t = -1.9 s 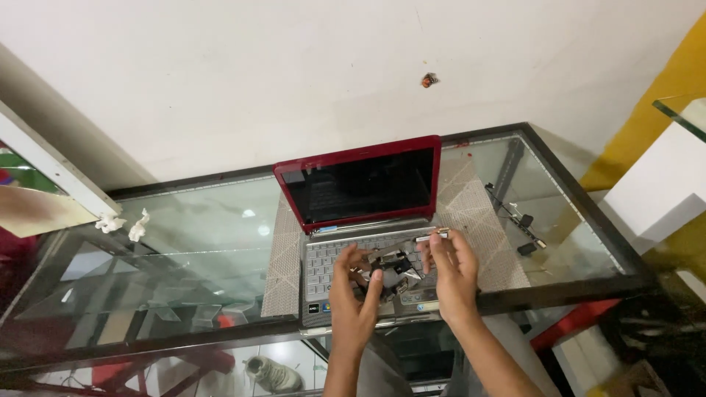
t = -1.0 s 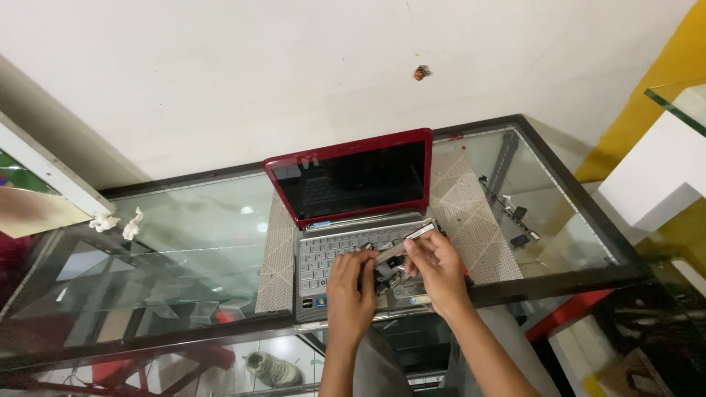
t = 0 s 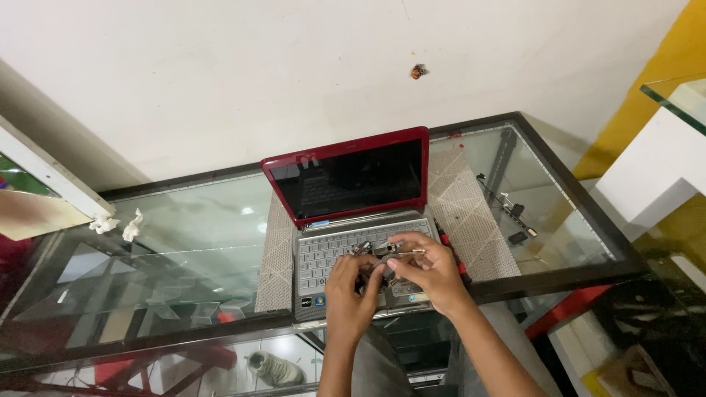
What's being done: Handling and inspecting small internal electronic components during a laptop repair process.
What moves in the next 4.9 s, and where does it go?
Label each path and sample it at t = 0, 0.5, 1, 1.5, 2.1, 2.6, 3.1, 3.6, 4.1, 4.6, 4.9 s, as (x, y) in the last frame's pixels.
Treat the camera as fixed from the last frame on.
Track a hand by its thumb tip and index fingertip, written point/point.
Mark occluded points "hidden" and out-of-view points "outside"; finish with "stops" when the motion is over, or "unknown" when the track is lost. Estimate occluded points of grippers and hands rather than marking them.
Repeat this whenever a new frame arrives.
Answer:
black and silver flex ribbon cable: (395, 255) (387, 269) (402, 246) (400, 246) (402, 244) (401, 244) (404, 251) (399, 251) (395, 254) (391, 270) (392, 256)
left hand: (382, 267)/(379, 264) (375, 265)/(371, 261) (379, 267)/(376, 259) (376, 264)/(373, 265) (376, 264)/(371, 265) (370, 261)/(371, 253) (370, 261)/(365, 251) (365, 261)/(359, 253) (376, 264)/(364, 259) (372, 263)/(361, 271) (376, 263)/(360, 257)
right hand: (390, 263)/(388, 242) (389, 271)/(390, 271) (408, 244)/(407, 254) (415, 251)/(403, 237) (406, 248)/(401, 241) (409, 250)/(407, 243) (410, 256)/(407, 250) (400, 254)/(398, 244) (395, 258)/(397, 252) (386, 270)/(383, 270) (397, 260)/(397, 252)

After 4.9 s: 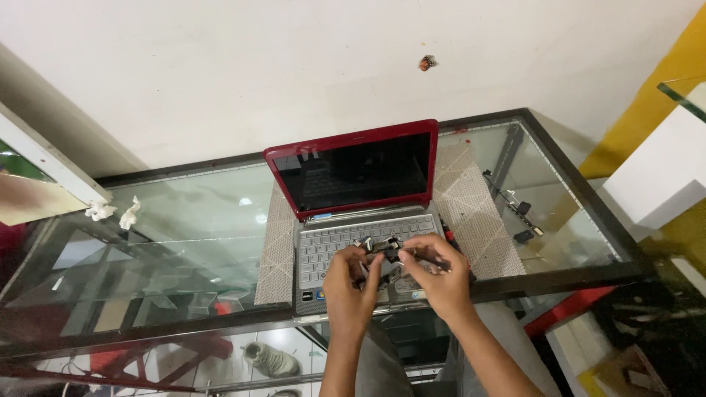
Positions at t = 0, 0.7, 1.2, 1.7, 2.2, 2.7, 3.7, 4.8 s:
left hand: (380, 259)/(364, 252) (374, 265)/(359, 255) (384, 267)/(369, 252) (385, 262)/(367, 250) (382, 260)/(379, 257) (389, 268)/(389, 259) (379, 262)/(381, 255) (376, 260)/(374, 255)
right hand: (402, 256)/(403, 249) (405, 261)/(404, 242) (399, 260)/(400, 249) (394, 261)/(395, 259) (412, 250)/(409, 240) (416, 248)/(412, 239) (413, 248)/(420, 225) (401, 256)/(401, 237)

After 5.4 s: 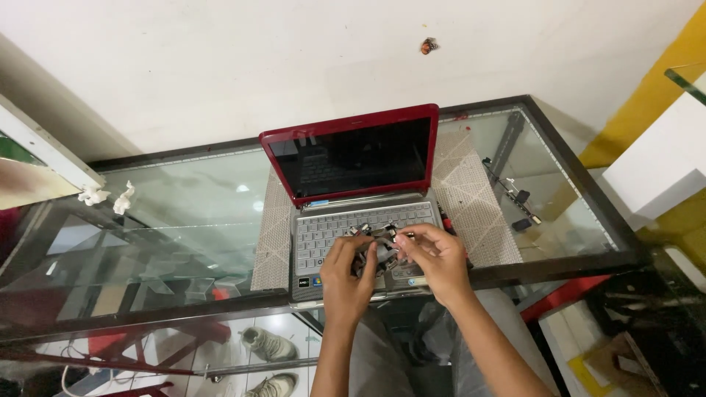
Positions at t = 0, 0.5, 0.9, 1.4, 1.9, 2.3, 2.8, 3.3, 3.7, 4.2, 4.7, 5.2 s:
left hand: (373, 245)/(374, 239) (373, 242)/(374, 238) (375, 245)/(376, 240) (385, 254)/(381, 240) (379, 252)/(377, 243) (374, 249)/(374, 246) (382, 255)/(382, 251) (389, 254)/(372, 226) (384, 253)/(381, 251) (370, 247)/(378, 242) (382, 251)/(372, 240) (383, 253)/(381, 248)
right hand: (399, 239)/(399, 234) (393, 246)/(400, 235) (394, 244)/(405, 241) (402, 242)/(413, 211) (414, 234)/(417, 211) (401, 241)/(397, 229) (389, 254)/(388, 240) (396, 244)/(392, 239) (406, 237)/(402, 227) (402, 240)/(402, 226) (407, 236)/(405, 234) (405, 241)/(399, 219)

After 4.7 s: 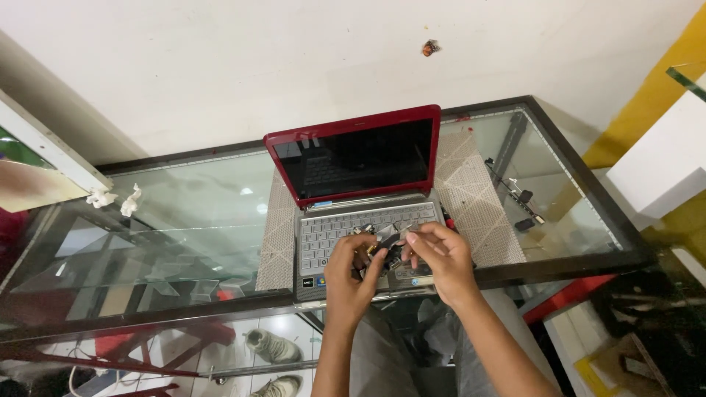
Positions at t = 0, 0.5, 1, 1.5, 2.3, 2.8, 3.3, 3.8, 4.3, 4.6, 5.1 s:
left hand: (384, 251)/(375, 240) (385, 253)/(384, 248) (384, 254)/(387, 248) (386, 254)/(386, 247) (394, 256)/(383, 240) (373, 248)/(380, 246) (373, 248)/(380, 235) (380, 251)/(376, 239) (372, 246)/(363, 237) (376, 248)/(373, 247) (365, 245)/(365, 241)
right hand: (410, 237)/(408, 234) (407, 241)/(401, 219) (402, 244)/(407, 235) (404, 243)/(412, 236) (403, 244)/(412, 240) (403, 241)/(408, 238) (405, 240)/(406, 231) stops

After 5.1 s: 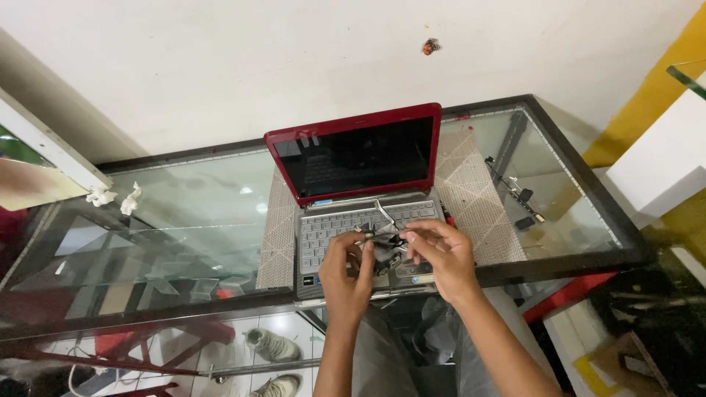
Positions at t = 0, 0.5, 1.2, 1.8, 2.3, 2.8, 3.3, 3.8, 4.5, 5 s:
left hand: (366, 242)/(365, 238) (364, 242)/(367, 240) (371, 249)/(373, 249) (370, 248)/(375, 242) (375, 251)/(375, 241) (373, 247)/(380, 242) (369, 243)/(365, 235) (364, 242)/(367, 237) (371, 248)/(373, 240) (373, 247)/(373, 243)

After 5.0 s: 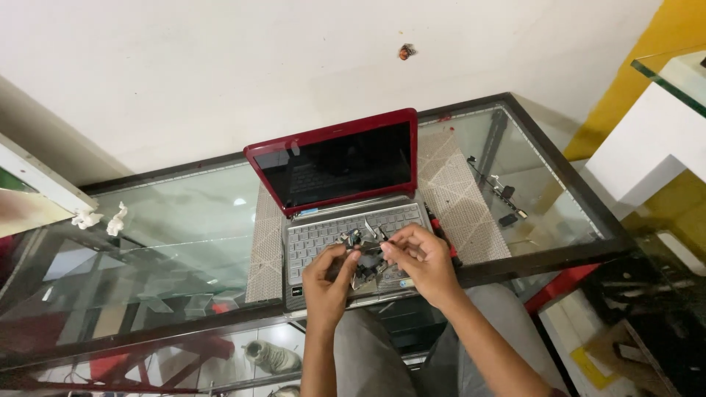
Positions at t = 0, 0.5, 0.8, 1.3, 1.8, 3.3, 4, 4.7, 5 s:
left hand: (357, 255)/(357, 251) (356, 250)/(348, 239) (357, 251)/(354, 247) (355, 251)/(350, 241) (362, 258)/(349, 252) (327, 248)/(335, 236) (341, 250)/(350, 245) (350, 250)/(351, 247) (353, 252)/(351, 242)
right hand: (384, 247)/(389, 245) (390, 237)/(396, 238) (392, 238)/(397, 238) (392, 238)/(397, 238) (392, 238)/(397, 237) (391, 240)/(396, 239) (386, 247)/(389, 242) (385, 245)/(383, 238) (390, 243)/(388, 226)

